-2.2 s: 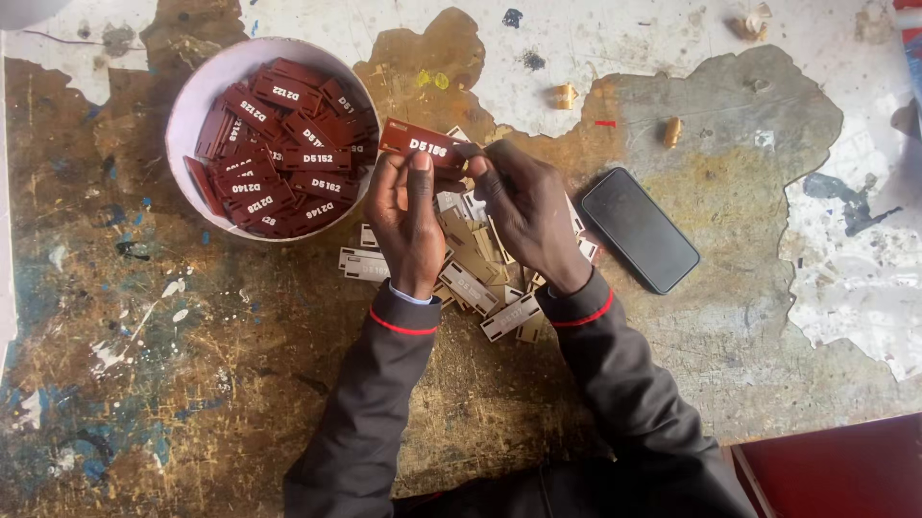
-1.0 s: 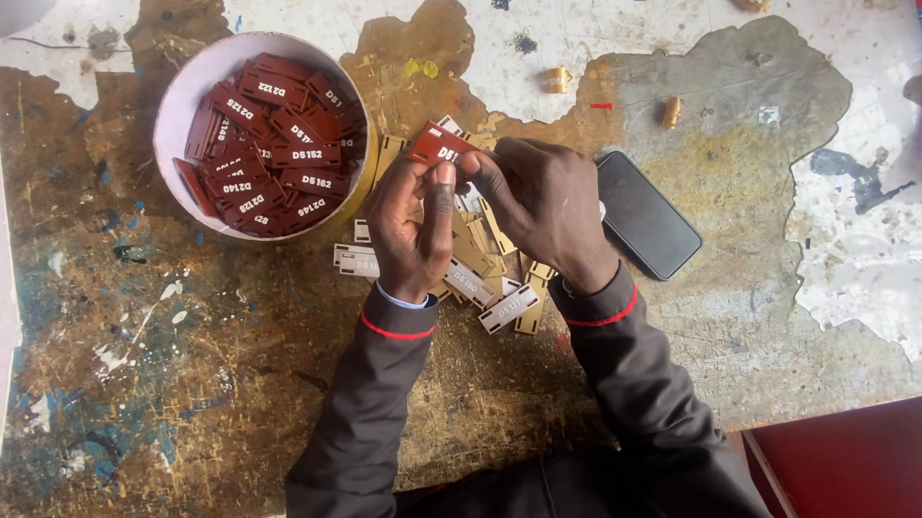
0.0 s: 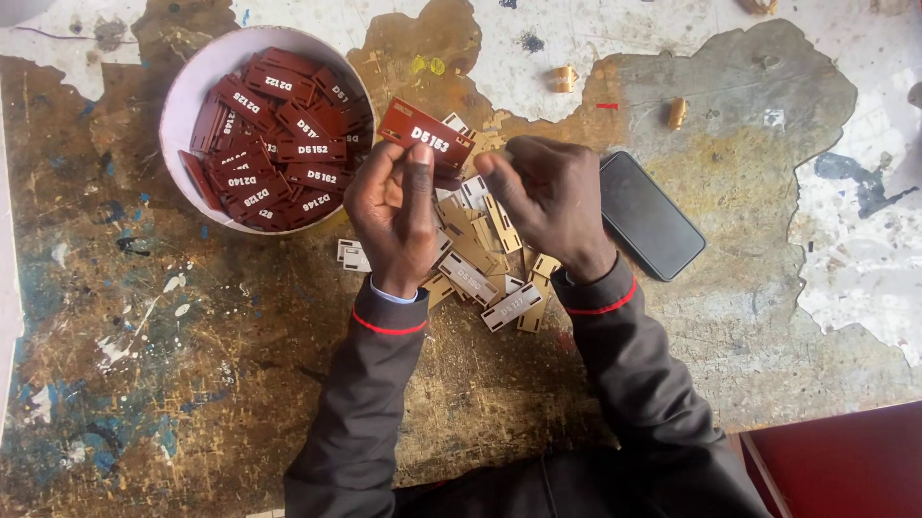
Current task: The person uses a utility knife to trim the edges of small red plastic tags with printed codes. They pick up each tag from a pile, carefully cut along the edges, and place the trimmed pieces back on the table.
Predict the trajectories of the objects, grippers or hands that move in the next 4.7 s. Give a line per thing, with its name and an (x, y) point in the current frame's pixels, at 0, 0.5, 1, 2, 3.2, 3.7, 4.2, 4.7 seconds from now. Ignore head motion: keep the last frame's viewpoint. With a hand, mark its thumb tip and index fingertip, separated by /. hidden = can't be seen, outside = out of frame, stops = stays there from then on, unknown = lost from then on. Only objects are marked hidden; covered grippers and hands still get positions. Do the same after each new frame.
red plastic tag printed D5 153: (428, 140) (425, 137) (435, 138) (441, 139) (429, 140) (397, 136) (422, 151) (422, 153)
teal and red utility knife: hidden (560, 166) (561, 173) (536, 172) (501, 187) (476, 201) (469, 223) (469, 225)
left hand: (421, 154)/(439, 146) (418, 145)/(429, 170) (427, 148)/(439, 166) (434, 151)/(449, 153) (426, 156)/(426, 149) (405, 158)/(403, 148) (430, 167)/(424, 157) (426, 166)/(420, 157)
right hand: (477, 162)/(509, 198) (595, 78)/(543, 152) (566, 100)/(546, 106) (510, 143)/(505, 148) (467, 163)/(457, 196) (455, 160)/(439, 188) (448, 164)/(434, 192) (446, 163)/(435, 190)

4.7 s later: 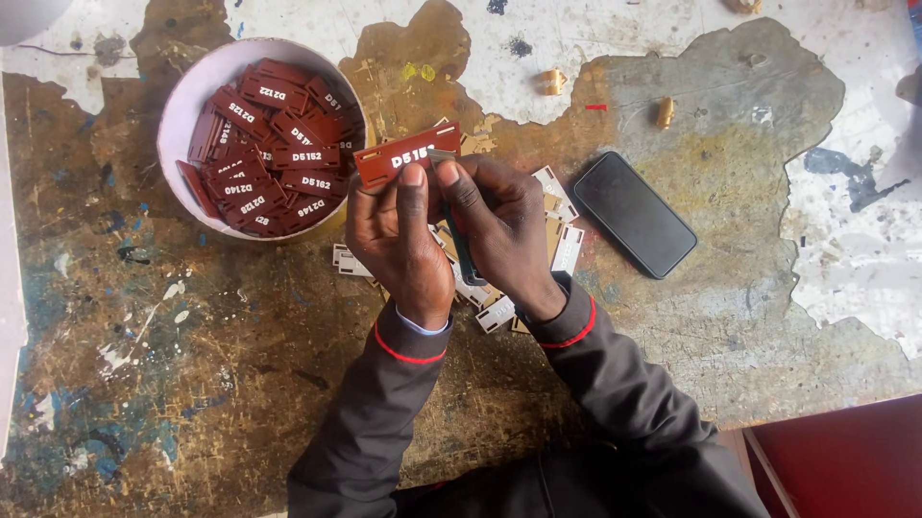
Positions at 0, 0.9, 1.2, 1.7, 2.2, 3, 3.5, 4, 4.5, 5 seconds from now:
red plastic tag printed D5 153: (409, 155) (412, 155) (417, 154) (381, 146) (336, 145) (314, 135) (404, 157) (403, 157) (412, 150) (337, 138)
teal and red utility knife: (457, 224) (460, 224) (461, 224) (457, 209) (468, 196) (459, 235) (456, 241) (462, 235) (522, 180) (413, 211)
left hand: (413, 168)/(408, 159) (411, 170)/(405, 161) (415, 168)/(413, 163) (387, 160)/(380, 147) (345, 169)/(338, 156) (325, 160)/(319, 146) (408, 176)/(396, 162) (411, 177)/(403, 161) (414, 171)/(411, 161) (351, 165)/(350, 148)
right hand: (432, 164)/(422, 191) (434, 167)/(430, 201) (433, 164)/(430, 200) (425, 175)/(422, 206) (434, 173)/(432, 194) (411, 237)/(405, 246) (440, 184)/(432, 207) (451, 185)/(465, 174) (581, 132)/(577, 126) (399, 226)/(390, 175)

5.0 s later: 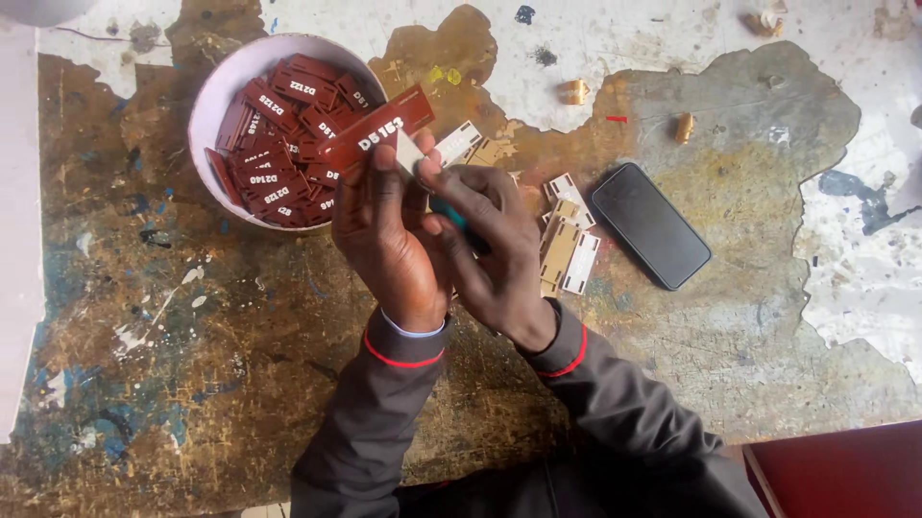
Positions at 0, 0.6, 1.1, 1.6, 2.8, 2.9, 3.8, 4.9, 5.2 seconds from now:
left hand: (390, 159)/(388, 143) (381, 172)/(390, 150) (379, 173)/(387, 146) (382, 171)/(385, 148) (383, 170)/(392, 147) (381, 171)/(390, 146) (386, 169)/(398, 173) (379, 172)/(397, 153) (381, 172)/(398, 155)

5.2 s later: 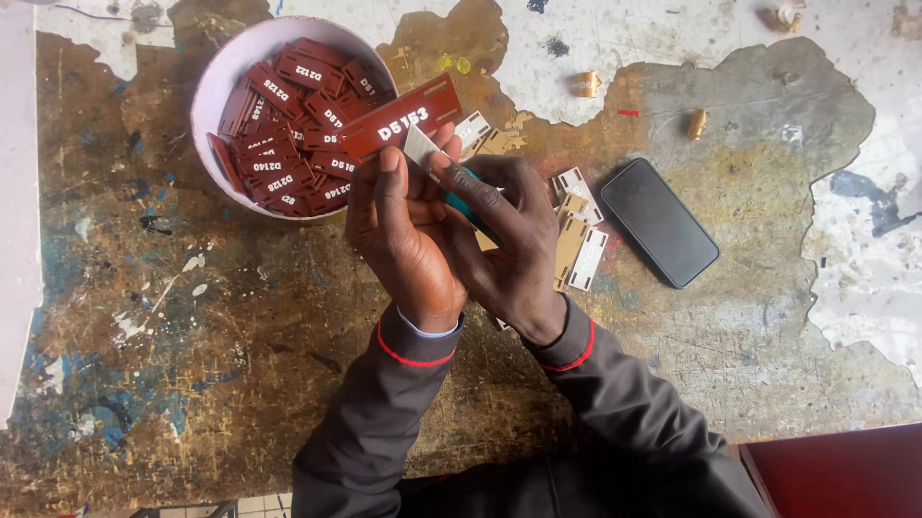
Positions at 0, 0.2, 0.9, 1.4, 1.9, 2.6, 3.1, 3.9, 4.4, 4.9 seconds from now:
red plastic tag printed D5 153: (402, 121) (403, 121) (404, 122) (402, 123) (405, 123) (430, 132) (455, 131) (441, 129) (474, 113) (480, 118)
teal and red utility knife: (462, 194) (463, 193) (463, 194) (469, 194) (465, 191) (547, 200) (560, 165) (557, 156) (541, 172) (542, 179)
left hand: (393, 160)/(411, 144) (394, 160)/(410, 142) (396, 161)/(411, 146) (394, 161)/(412, 138) (399, 162)/(414, 150) (415, 162)/(425, 162) (434, 166)/(441, 150) (414, 137)/(430, 128) (463, 140)/(472, 113) (470, 145)/(472, 120)
right hand: (440, 206)/(441, 164) (442, 205)/(443, 163) (443, 205)/(444, 163) (451, 200)/(453, 158) (444, 203)/(445, 162) (528, 175)/(548, 105) (510, 160)/(534, 100) (535, 149)/(540, 97) (509, 150)/(501, 151) (502, 153)/(492, 150)

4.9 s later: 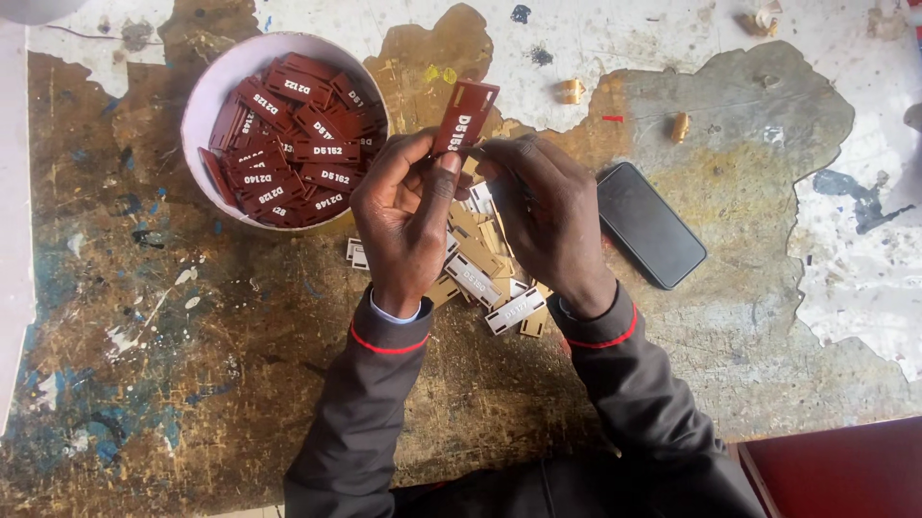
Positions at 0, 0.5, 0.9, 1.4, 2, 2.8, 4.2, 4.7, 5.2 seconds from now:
red plastic tag printed D5 153: (460, 129) (465, 128) (472, 134) (481, 134) (484, 136) (478, 148) (512, 154) (462, 163) (426, 163)
teal and red utility knife: (521, 187) (531, 196) (535, 198) (552, 190) (549, 190) (542, 201) (559, 193) (522, 217) (530, 200)
left hand: (451, 155)/(452, 131) (454, 158)/(456, 138) (455, 162)/(459, 143) (466, 166)/(467, 137) (461, 167)/(471, 135) (460, 174)/(467, 151) (466, 170)/(467, 128) (442, 151)/(468, 117) (400, 138)/(439, 116)
right hand: (482, 163)/(472, 160) (487, 166)/(474, 171) (487, 171)/(475, 172) (506, 160)/(493, 161) (500, 168)/(490, 167) (492, 178)/(480, 178) (481, 166)/(501, 143) (490, 176)/(471, 180) (512, 162)/(503, 131)

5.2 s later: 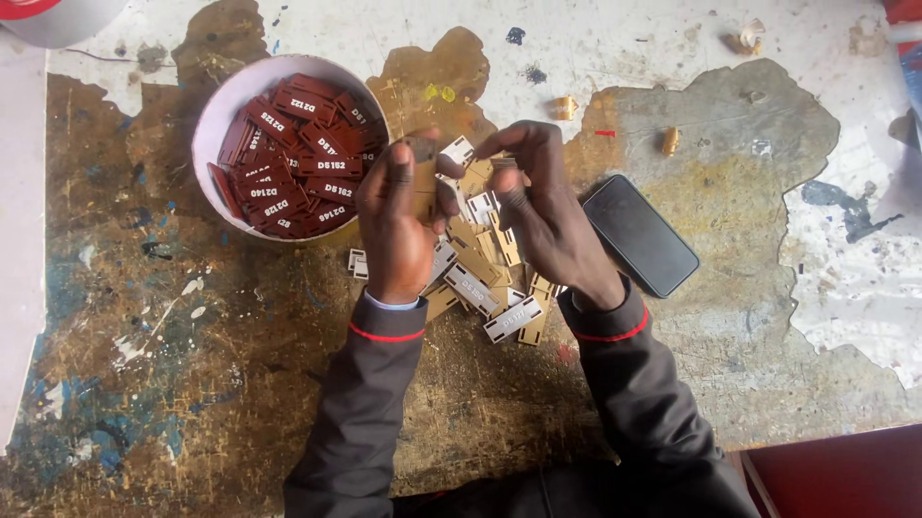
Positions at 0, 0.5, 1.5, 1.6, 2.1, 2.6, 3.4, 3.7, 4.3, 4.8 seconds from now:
red plastic tag printed D5 153: (424, 176) (443, 185) (448, 187) (447, 187) (450, 188) (448, 187) (477, 175) (487, 174) (471, 177) (473, 185)
teal and red utility knife: (521, 209) (527, 204) (533, 204) (533, 204) (535, 208) (534, 209) (551, 212) (552, 212) (544, 218) (526, 212)
left hand: (399, 153)/(436, 132) (448, 184)/(468, 160) (450, 189)/(476, 169) (451, 189)/(474, 169) (451, 193)/(477, 176) (450, 193)/(476, 176) (462, 191)/(494, 156) (472, 195)/(503, 152) (448, 183)/(483, 146) (456, 171)/(499, 147)
right hand: (504, 173)/(496, 145) (487, 177)/(475, 189) (488, 175)/(476, 193) (493, 175)/(480, 193) (494, 179)/(484, 193) (497, 180)/(484, 195) (494, 174)/(512, 165) (502, 170)/(516, 164) (496, 181)/(511, 172) (484, 174)/(485, 175)

